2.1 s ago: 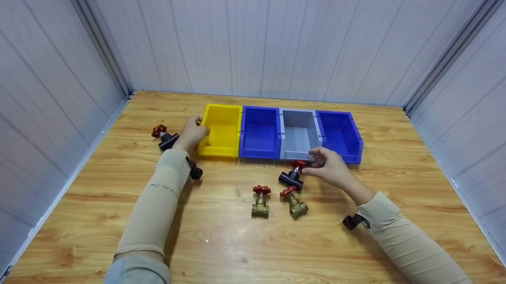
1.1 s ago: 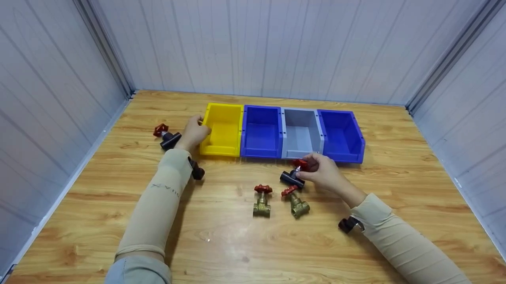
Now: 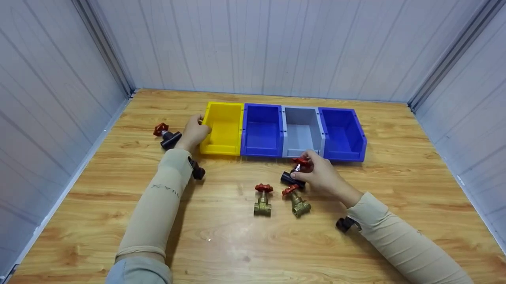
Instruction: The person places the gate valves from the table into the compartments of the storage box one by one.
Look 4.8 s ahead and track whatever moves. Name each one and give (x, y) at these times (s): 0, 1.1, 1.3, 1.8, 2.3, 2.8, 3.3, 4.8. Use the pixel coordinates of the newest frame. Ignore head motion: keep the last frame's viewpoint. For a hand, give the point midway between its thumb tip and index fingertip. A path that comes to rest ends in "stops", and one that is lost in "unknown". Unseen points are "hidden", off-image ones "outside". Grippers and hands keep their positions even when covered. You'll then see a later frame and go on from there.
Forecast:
black gate valve with red handwheel: (296, 174) (295, 173) (296, 172) (298, 168) (301, 163) (305, 158) (310, 149) (337, 125)
right hand: (293, 167) (291, 166) (292, 165) (295, 160) (298, 157) (300, 152) (306, 144) (333, 120)

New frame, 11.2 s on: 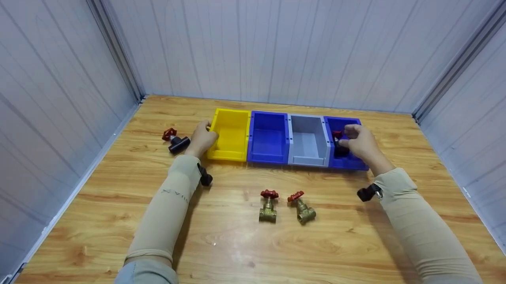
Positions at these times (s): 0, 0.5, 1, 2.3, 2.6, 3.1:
right hand: (340, 133) (341, 130) (340, 128) (329, 131) (325, 134) (318, 142)

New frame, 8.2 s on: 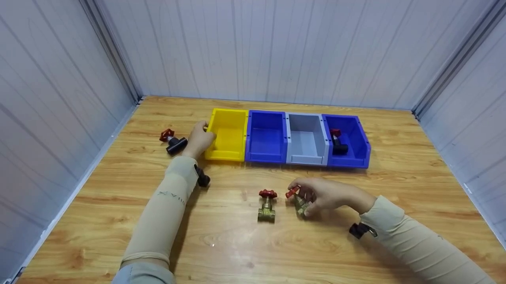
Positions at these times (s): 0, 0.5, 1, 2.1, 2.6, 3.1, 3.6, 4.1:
brass gate valve with red handwheel: (300, 202) (300, 196) (301, 186) (304, 165) (305, 156) (305, 150) (304, 143) (304, 138)
right hand: (295, 202) (291, 194) (293, 180) (299, 168) (300, 159) (299, 152) (299, 144) (299, 137)

